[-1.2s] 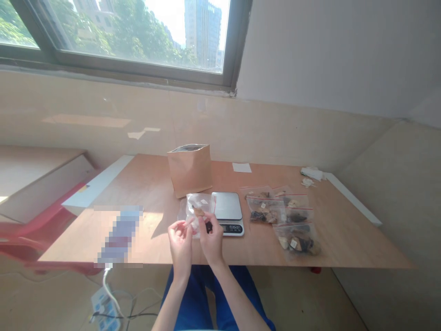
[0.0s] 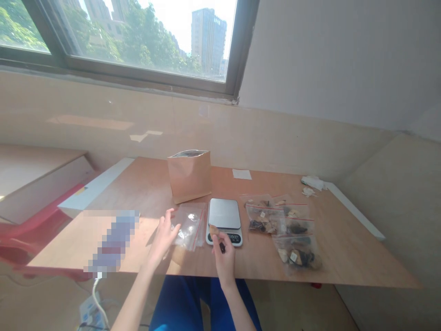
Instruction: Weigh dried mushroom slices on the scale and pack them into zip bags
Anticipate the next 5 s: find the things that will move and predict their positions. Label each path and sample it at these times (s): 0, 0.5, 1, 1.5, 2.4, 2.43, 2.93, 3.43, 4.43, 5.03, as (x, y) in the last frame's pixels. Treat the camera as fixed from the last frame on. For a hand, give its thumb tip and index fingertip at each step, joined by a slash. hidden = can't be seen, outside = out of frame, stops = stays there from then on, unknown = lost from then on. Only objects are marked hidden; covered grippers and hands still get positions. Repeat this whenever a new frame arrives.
handful of dried mushroom slices: (218, 238) (231, 246) (207, 160) hidden hidden hidden hidden hidden hidden hidden
brown kraft paper pouch: (189, 177) (189, 177) (189, 177) (189, 177) (196, 179) (196, 179) (199, 177) stops
clear zip bag for mushroom slices: (265, 221) (265, 221) (265, 221) (265, 221) (265, 221) (265, 221) (265, 220) (263, 215) (211, 232) (217, 233)
left hand: (181, 220)/(176, 210) (190, 216)/(194, 208) (200, 227)/(198, 214) (198, 229)/(198, 216) (198, 228)/(197, 215) (198, 228)/(197, 215) (196, 227)/(196, 216) (201, 224)/(204, 217) (211, 221)/(210, 231) (193, 224)/(198, 236)
right hand: (215, 235)/(212, 237) (227, 242)/(224, 244) (201, 160)/(198, 162) (197, 155)/(194, 158) (190, 164)/(193, 166) (191, 164)/(193, 163) (256, 204)/(251, 201) (268, 205)/(265, 206) (210, 228)/(207, 235) (232, 218)/(232, 226)

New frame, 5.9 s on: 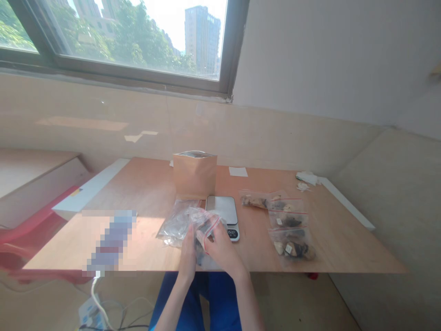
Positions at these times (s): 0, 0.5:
right hand: (200, 232)/(199, 210) (197, 234)/(193, 230)

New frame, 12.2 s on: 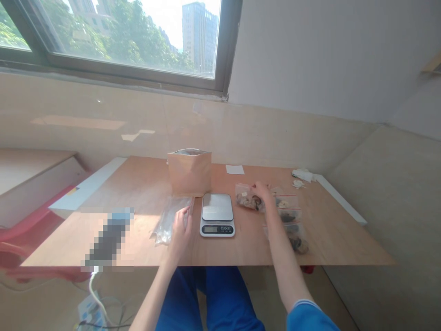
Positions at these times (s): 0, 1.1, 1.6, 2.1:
clear zip bag for mushroom slices: hidden (200, 218) (209, 219) (205, 231)
left hand: (190, 216)/(190, 209) (202, 217)/(207, 225) (184, 215)/(186, 230) (187, 218)/(200, 212)

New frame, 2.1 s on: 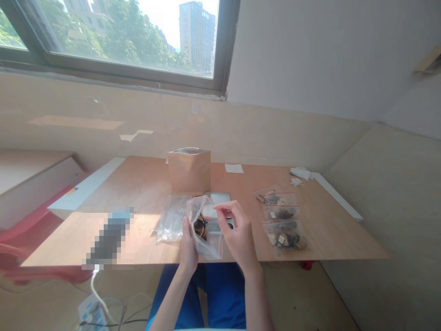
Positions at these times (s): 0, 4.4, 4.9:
clear zip bag for mushroom slices: (205, 227) (180, 216) (190, 219)
right hand: (220, 212)/(215, 208) (189, 219)/(178, 219) (188, 232)/(180, 231)

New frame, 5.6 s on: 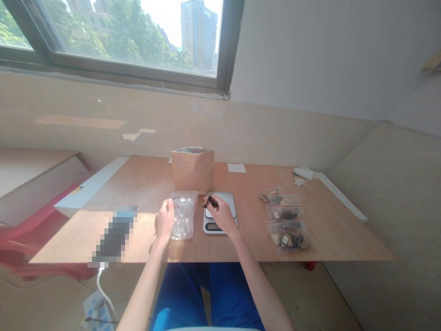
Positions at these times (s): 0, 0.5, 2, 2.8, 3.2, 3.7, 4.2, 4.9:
handful of dried mushroom slices: (210, 201) (221, 205) hidden hidden hidden hidden hidden hidden
clear zip bag for mushroom slices: (289, 237) (289, 237) (289, 237) (287, 233) (242, 216) (209, 217) (210, 222) (219, 221)
left hand: (171, 201)/(174, 203) (184, 213)/(194, 203) (188, 210)/(192, 207) (187, 211)/(190, 211) (234, 220)/(236, 228) (209, 210)/(214, 210) (210, 212)/(209, 224) (192, 210)/(197, 225)
right hand: (207, 201)/(203, 202) (218, 201)/(215, 204) (224, 164)/(214, 159) (282, 220)/(279, 224) (246, 205)/(242, 204) (212, 215)/(206, 211) (209, 221)/(208, 229) (234, 211)/(233, 221)

